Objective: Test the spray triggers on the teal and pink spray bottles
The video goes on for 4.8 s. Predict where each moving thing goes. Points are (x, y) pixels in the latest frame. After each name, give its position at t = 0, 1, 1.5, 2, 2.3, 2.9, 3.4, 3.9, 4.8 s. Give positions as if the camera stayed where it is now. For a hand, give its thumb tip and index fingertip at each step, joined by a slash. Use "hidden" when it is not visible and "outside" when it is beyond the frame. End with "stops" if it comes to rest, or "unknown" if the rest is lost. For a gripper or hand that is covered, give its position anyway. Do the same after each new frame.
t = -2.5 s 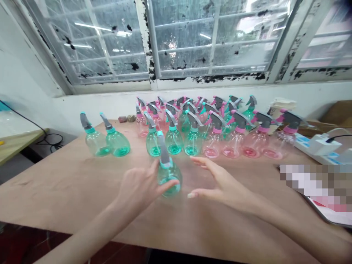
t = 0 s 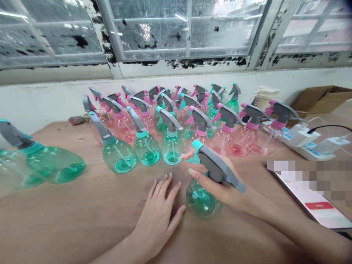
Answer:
teal spray bottle with grey head: (205, 190) (205, 192) (206, 191) (208, 192) (208, 191) (212, 191) (209, 191) stops
right hand: (191, 173)/(186, 162) (192, 174)/(192, 169) (199, 171)/(198, 175) (195, 173)/(200, 172) (201, 171)/(204, 174) (199, 173)/(200, 174) (198, 174)/(196, 175) (196, 178)/(194, 175) (195, 174)/(197, 175)

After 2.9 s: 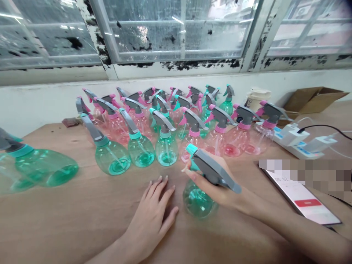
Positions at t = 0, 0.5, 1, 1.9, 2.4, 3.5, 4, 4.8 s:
teal spray bottle with grey head: (202, 191) (199, 192) (200, 193) (199, 193) hidden (66, 182) (80, 165) (79, 158)
teal spray bottle with grey head: (111, 153) (111, 153) (111, 153) (111, 153) (111, 153) (111, 153) (113, 159) (141, 211)
left hand: (175, 207)/(176, 189) (175, 207)/(177, 190) (175, 207)/(177, 190) (175, 207)/(176, 190) (176, 217)/(179, 194) (60, 188)/(51, 177) (75, 172)/(69, 157) (132, 244)/(127, 196)

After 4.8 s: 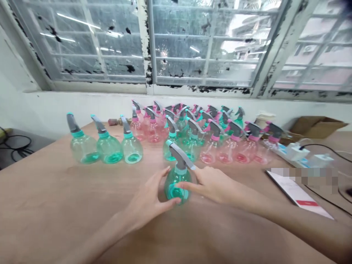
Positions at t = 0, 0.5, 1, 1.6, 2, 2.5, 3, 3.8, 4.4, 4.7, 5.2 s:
teal spray bottle with grey head: (179, 181) (239, 194) (252, 195) (240, 177) (227, 173) stops
left hand: (177, 196)/(172, 168) (248, 216)/(236, 178) (264, 224)/(250, 176) (198, 178)/(201, 167) (198, 178)/(200, 168) (198, 179)/(199, 171) stops
right hand: (177, 185)/(184, 174) (254, 199)/(242, 174) (255, 176)/(250, 165) (237, 157)/(232, 153) (222, 155)/(220, 149) (221, 157)/(217, 150) (221, 155)/(219, 152) (221, 158)/(216, 151) (222, 156)/(229, 159) (220, 157)/(219, 152) (221, 158)/(217, 151)

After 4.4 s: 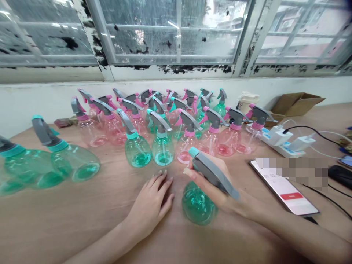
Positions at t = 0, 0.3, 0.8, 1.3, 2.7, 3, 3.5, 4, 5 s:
teal spray bottle with grey head: (200, 197) (198, 194) (197, 193) (199, 192) (198, 191) (201, 192) (199, 191) (199, 191) (163, 230)
left hand: (171, 194)/(173, 180) (171, 195)/(173, 180) (171, 195)/(173, 181) (170, 195)/(173, 181) (171, 195)/(173, 181) (171, 195)/(173, 181) (171, 195)/(173, 181) (171, 195)/(173, 181) (169, 252)/(157, 206)
right hand: (188, 173)/(197, 179) (186, 175)/(184, 168) (188, 176)/(182, 166) (187, 175)/(183, 164) (188, 175)/(181, 164) (189, 174)/(190, 173) (189, 176)/(189, 164) (188, 176)/(181, 161) (139, 213)/(138, 186)

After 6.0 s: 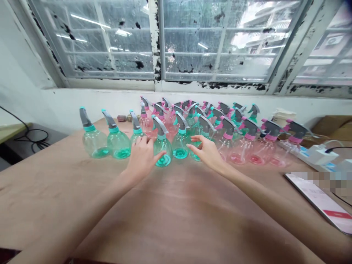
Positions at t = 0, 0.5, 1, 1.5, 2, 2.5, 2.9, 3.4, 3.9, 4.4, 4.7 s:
teal spray bottle with grey head: (181, 142) (181, 141) (184, 152) (210, 175) (241, 195) (229, 183) (227, 177) (229, 171) stops
left hand: (164, 150)/(157, 141) (164, 145)/(156, 136) (163, 144)/(156, 133) (211, 193)/(198, 161) (259, 227)/(240, 174) (240, 211)/(225, 164) (213, 172)/(213, 160) (206, 168)/(208, 170) (210, 177)/(213, 174) (219, 187)/(219, 164) (219, 187)/(219, 164)
right hand: (188, 145)/(190, 139) (174, 139)/(186, 129) (178, 153)/(188, 147) (206, 182)/(207, 163) (238, 176)/(231, 160) (225, 157)/(220, 150) (221, 155)/(215, 149) (221, 150)/(219, 148) (223, 149)/(222, 150) (222, 152)/(218, 143) (222, 149)/(219, 146)

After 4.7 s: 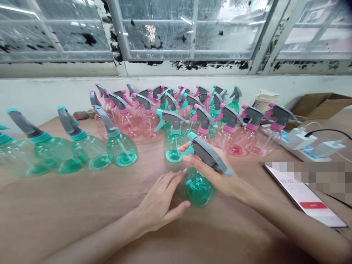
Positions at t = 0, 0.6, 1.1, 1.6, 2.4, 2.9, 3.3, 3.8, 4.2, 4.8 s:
teal spray bottle with grey head: (199, 182) (200, 185) (199, 184) (201, 189) (200, 189) (198, 191) (199, 192) (199, 193) (198, 198) (176, 189)
left hand: (187, 203)/(188, 173) (186, 197)/(189, 176) (186, 195)/(188, 176) (189, 202)/(188, 182) (177, 202)/(180, 180) (177, 201)/(181, 180) (177, 201)/(181, 180) (178, 200)/(181, 181) (161, 201)/(168, 185) (152, 226)/(156, 228)
right hand: (186, 159)/(183, 153) (186, 164)/(180, 151) (185, 167)/(177, 156) (186, 169)/(184, 164) (188, 169)/(179, 159) (187, 171)/(183, 164) unknown

